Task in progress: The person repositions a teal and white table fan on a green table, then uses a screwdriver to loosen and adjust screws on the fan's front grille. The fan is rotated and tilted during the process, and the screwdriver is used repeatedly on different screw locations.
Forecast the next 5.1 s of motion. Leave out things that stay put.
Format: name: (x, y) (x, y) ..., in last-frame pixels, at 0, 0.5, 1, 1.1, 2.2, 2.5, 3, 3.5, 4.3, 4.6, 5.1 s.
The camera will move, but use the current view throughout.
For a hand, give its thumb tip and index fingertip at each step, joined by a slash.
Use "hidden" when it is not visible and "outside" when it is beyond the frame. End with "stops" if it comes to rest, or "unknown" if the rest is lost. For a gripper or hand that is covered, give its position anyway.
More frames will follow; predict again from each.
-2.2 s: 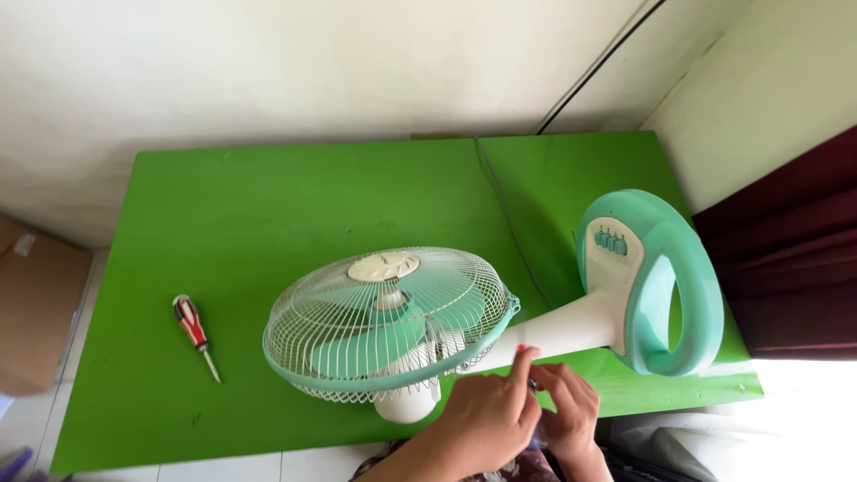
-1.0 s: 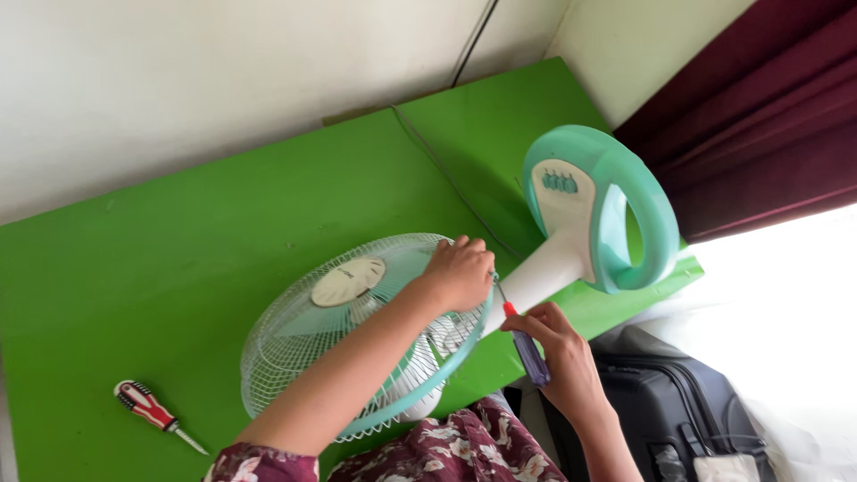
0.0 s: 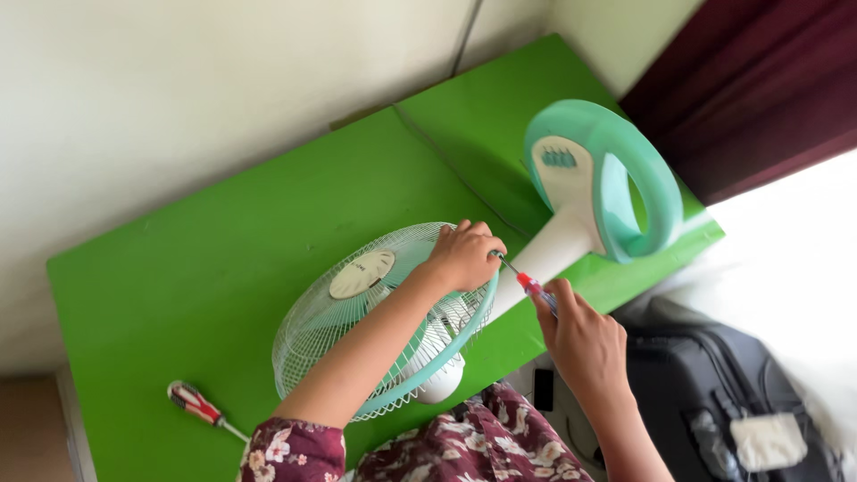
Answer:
teal and white table fan: (475, 295) (467, 292) (486, 287) (487, 285) (494, 284) (493, 288) (489, 294) (487, 296) (479, 275) stops
purple screwdriver with red collar: (534, 288) (522, 281) (529, 284) (530, 280) (540, 274) (545, 285) (542, 300) (524, 294) (531, 279) (526, 269) (521, 261)
left hand: (492, 260)/(499, 256) (497, 248)/(502, 243) (490, 248)/(500, 240) (491, 249)/(501, 238) (492, 247)/(497, 235) (492, 249)/(496, 239) (488, 255)/(491, 244) (489, 256)/(493, 245) (506, 293)/(534, 247) (549, 283)/(549, 217) (546, 288)/(507, 282)
right hand: (535, 306)/(552, 294) (515, 293)/(538, 298) (533, 296)/(545, 303) (537, 300)/(540, 294) (548, 293)/(557, 280) (551, 301)/(562, 301) (554, 321)/(562, 316) (528, 309)/(536, 308) (528, 290)/(529, 268) (527, 283)/(524, 251) (522, 284)/(527, 258)

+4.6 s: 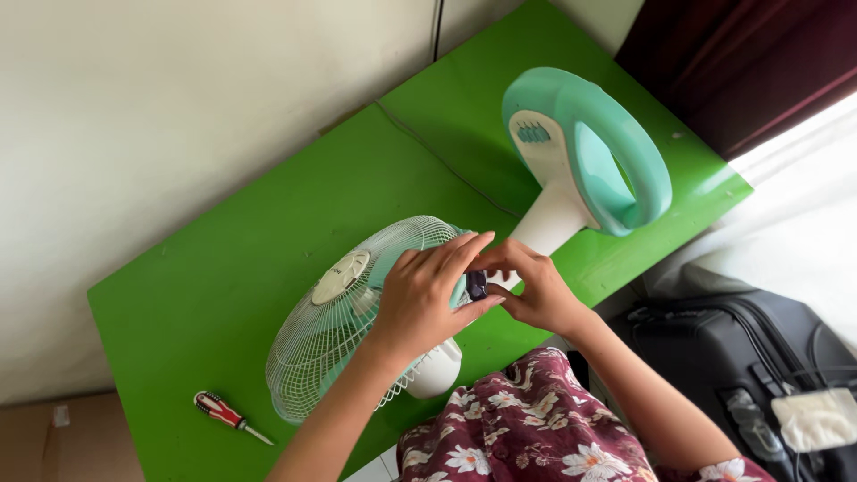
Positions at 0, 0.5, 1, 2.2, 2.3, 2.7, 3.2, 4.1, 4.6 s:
teal and white table fan: (455, 274) (455, 274) (455, 274) (455, 274) (455, 274) (455, 274) (445, 278) (445, 276) (429, 290)
purple screwdriver with red collar: (475, 283) (476, 270) (485, 273) (496, 277) (493, 278) (481, 277) (479, 265) (382, 354) (296, 421)
left hand: (495, 297)/(481, 233) (504, 296)/(462, 295) (508, 306)/(484, 316) (521, 312)/(510, 291) (525, 307)/(511, 295) (518, 305)/(504, 281) (515, 278)/(491, 273) (364, 386)/(345, 381) (230, 479)/(243, 444)
right hand: (487, 291)/(477, 261) (481, 293)/(480, 268) (493, 298)/(491, 264) (501, 303)/(494, 270) (503, 298)/(496, 266) (510, 298)/(492, 272) (467, 247)/(444, 227) (459, 246)/(443, 241) (452, 279)/(437, 274)

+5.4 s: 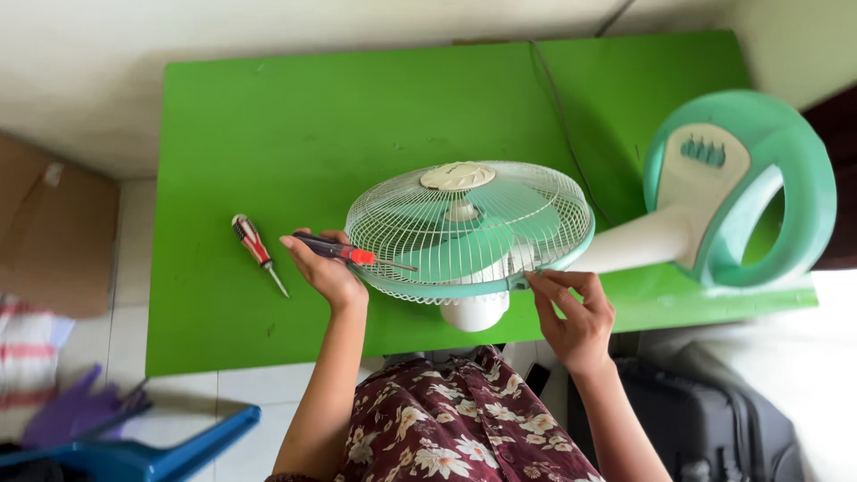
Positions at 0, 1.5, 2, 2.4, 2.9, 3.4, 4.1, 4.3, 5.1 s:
teal and white table fan: (556, 245) (544, 242) (533, 243) (533, 243) (533, 243) (534, 239) (542, 231) (544, 229) (554, 224)
purple screwdriver with red collar: (348, 253) (404, 295) (431, 322) (395, 339) (379, 315) (398, 302) (404, 311) (405, 301) (417, 297)
left hand: (283, 244)/(311, 233) (330, 298)/(348, 287) (363, 318)/(376, 312) (375, 356)/(373, 331) (364, 327)/(359, 307) (382, 314)/(370, 294) (395, 329)/(391, 302) (394, 324)/(390, 294) (409, 316)/(403, 289)
right hand: (536, 285)/(533, 274) (510, 297)/(516, 270) (496, 331)/(496, 319) (467, 336)/(467, 320) (503, 308)/(502, 285) (506, 297)/(505, 278) (521, 292)/(525, 274) (529, 287)/(534, 275) (547, 286)/(556, 275)

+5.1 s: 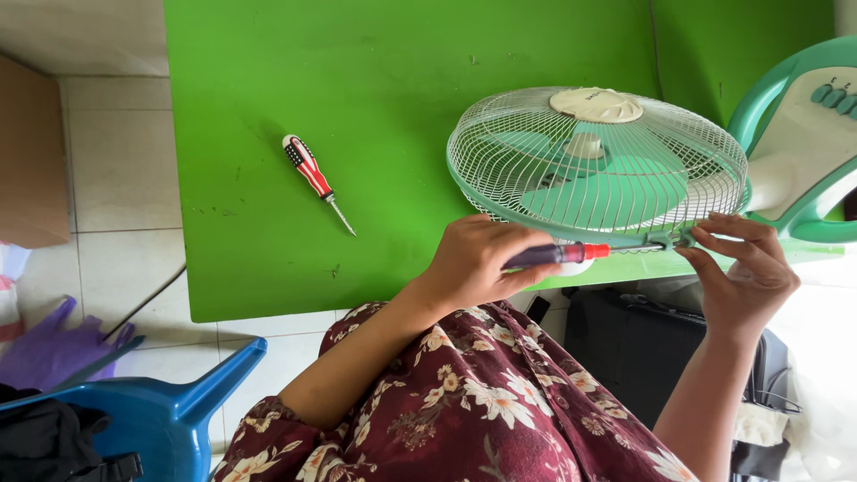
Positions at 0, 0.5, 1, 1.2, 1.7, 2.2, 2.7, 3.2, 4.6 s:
teal and white table fan: (690, 181) (699, 182) (696, 195) (698, 196) (711, 194) (716, 195) (719, 190) (722, 184) (717, 172)
purple screwdriver with red collar: (569, 253) (573, 254) (548, 268) (540, 269) (540, 265) (540, 271) (549, 272) (556, 277) (554, 237)
left hand: (557, 273)/(552, 244) (575, 273)/(541, 259) (549, 291)/(511, 262) (539, 286)/(500, 273) (547, 283)/(507, 260) (550, 290)/(504, 275) (568, 290)/(524, 267) (576, 294)/(525, 278) (562, 254)/(524, 235)
right hand: (676, 247)/(698, 236) (672, 247)/(694, 238) (648, 251)/(668, 242) (645, 252)/(663, 240) (645, 246)/(660, 238) (644, 251)/(662, 241) (645, 242)/(661, 228) (641, 240)/(655, 228) (651, 248)/(667, 227)

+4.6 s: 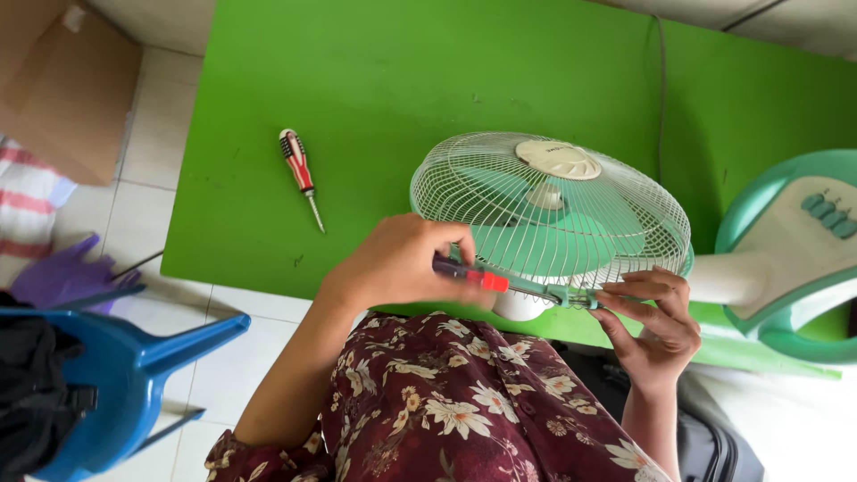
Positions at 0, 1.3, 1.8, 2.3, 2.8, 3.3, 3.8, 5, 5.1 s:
teal and white table fan: (647, 252) (641, 250) (646, 248) (638, 261) (638, 289) (646, 297) (691, 318) (651, 295) (653, 286)
purple screwdriver with red collar: (482, 277) (483, 282) (486, 289) (484, 281) (481, 288) (497, 290) (537, 375) (658, 313) (658, 304)
left hand: (482, 295)/(457, 269) (480, 297)/(462, 284) (482, 293)/(471, 286) (483, 295)/(471, 280) (483, 312)/(458, 274) (494, 297)/(470, 291) (537, 400)/(555, 387) (514, 180)/(504, 158) (506, 181)/(495, 159)
right hand: (587, 312)/(604, 295) (584, 319)/(602, 304) (583, 315)/(599, 301) (590, 310)/(605, 295) (580, 301)/(596, 284) (584, 310)/(604, 296) (514, 379)/(536, 361) (625, 299)/(615, 303) (625, 293)/(620, 291)

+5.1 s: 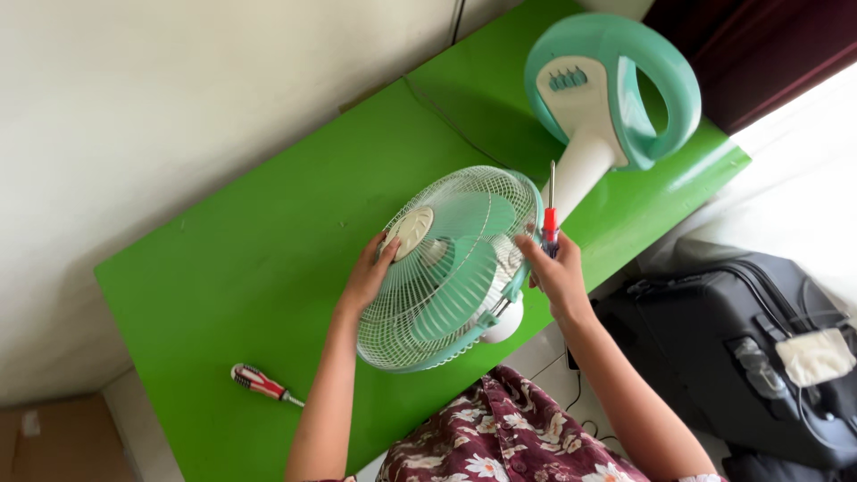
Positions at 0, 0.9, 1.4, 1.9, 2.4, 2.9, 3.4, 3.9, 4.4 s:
teal and white table fan: (522, 220) (488, 203) (505, 182) (501, 187) (498, 184) (486, 183) (474, 182) (476, 181) (482, 185)
purple screwdriver with red collar: (550, 224) (540, 167) (599, 287) (572, 313) (563, 310) (557, 307) (550, 301) (549, 301) (543, 305)
left hand: (393, 243)/(383, 233) (415, 284)/(390, 254) (544, 231)/(553, 220) (543, 217)/(549, 214) (543, 215)/(547, 214) (541, 215)/(542, 211) (542, 216)/(541, 212) (537, 215)/(538, 210) (540, 222)/(537, 218)
right hand: (520, 240)/(526, 239) (523, 178)/(514, 185) (578, 309)/(601, 296) (568, 334)/(581, 317) (560, 330)/(570, 311) (547, 325)/(575, 317) (553, 318)/(554, 323) (541, 309)/(553, 312) (537, 310)/(530, 322)

